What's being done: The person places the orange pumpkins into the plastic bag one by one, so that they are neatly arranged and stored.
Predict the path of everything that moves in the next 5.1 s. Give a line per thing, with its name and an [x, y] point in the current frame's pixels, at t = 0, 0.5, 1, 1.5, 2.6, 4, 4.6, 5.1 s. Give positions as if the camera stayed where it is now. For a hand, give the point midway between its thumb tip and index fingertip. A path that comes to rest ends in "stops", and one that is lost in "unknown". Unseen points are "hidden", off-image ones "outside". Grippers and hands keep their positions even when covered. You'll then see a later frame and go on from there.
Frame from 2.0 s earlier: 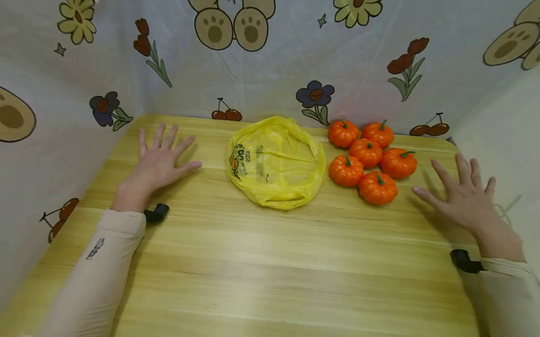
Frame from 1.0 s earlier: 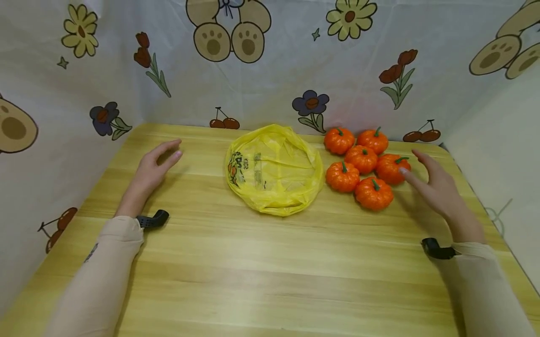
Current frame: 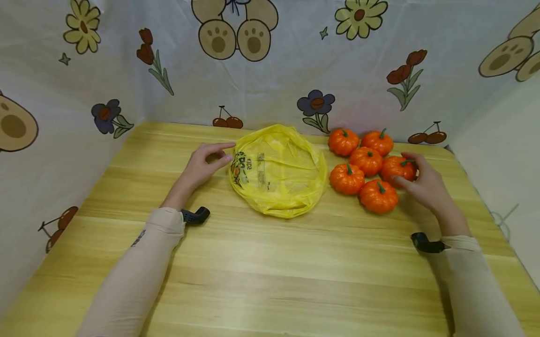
small orange pumpkin: [398, 170] [398, 170] [399, 170] [403, 158] [314, 128] [276, 140] stops
right hand: [402, 164] [401, 165] [403, 164] [407, 151] [317, 124] [273, 131] [302, 129] [349, 139]

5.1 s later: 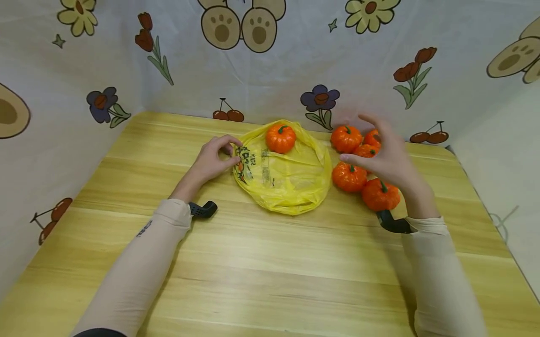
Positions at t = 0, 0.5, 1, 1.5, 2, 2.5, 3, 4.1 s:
small orange pumpkin: [381, 196] [381, 196] [381, 196] [381, 196] [381, 196] [383, 197] [384, 197] [383, 156]
right hand: [355, 136] [406, 150] [440, 166] [436, 172] [404, 184] [389, 191] [388, 194] [390, 153]

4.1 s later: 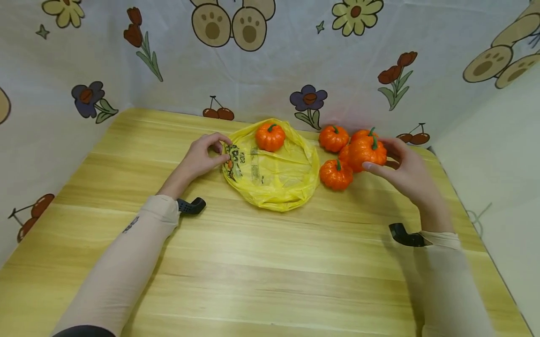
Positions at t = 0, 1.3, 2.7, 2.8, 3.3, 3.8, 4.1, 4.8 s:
small orange pumpkin: [367, 154] [256, 128] [241, 145] stops
right hand: [374, 151] [260, 128] [245, 144] [245, 144] [253, 134] [295, 125] [325, 123] [390, 139]

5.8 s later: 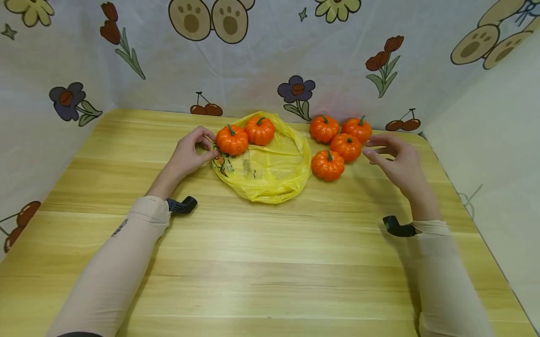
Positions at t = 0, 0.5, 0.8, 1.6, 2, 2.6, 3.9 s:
small orange pumpkin: [327, 165] [327, 165] [324, 166] [328, 165] [328, 153] [298, 132] [286, 140]
right hand: [370, 145] [343, 160] [335, 165] [335, 165] [335, 154] [306, 132] [293, 140]

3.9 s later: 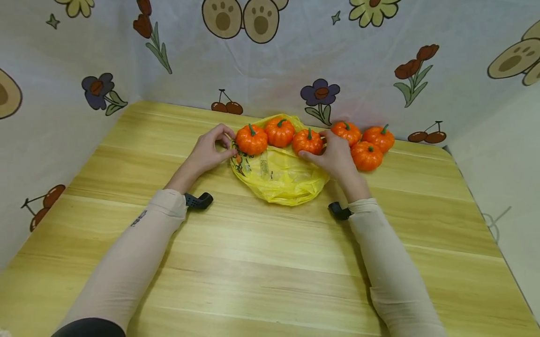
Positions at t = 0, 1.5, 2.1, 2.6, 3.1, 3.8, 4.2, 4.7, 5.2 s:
small orange pumpkin: [366, 155] [366, 155] [366, 155] [369, 155] [364, 156] [364, 154] [350, 135] [309, 127] [287, 139]
right hand: [314, 144] [369, 138] [396, 149] [378, 152] [371, 153] [372, 153] [357, 136] [318, 128] [297, 139]

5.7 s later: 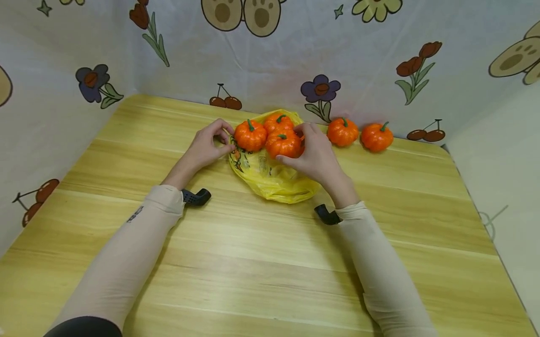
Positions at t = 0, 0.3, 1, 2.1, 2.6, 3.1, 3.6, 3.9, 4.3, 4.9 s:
small orange pumpkin: [376, 137] [376, 137] [376, 137] [376, 137] [376, 137] [376, 137] [376, 139] [377, 140] [381, 132] [368, 122]
right hand: [289, 145] [285, 149] [287, 153] [343, 111] [388, 114] [392, 127] [381, 135] [381, 135] [385, 127] [370, 116]

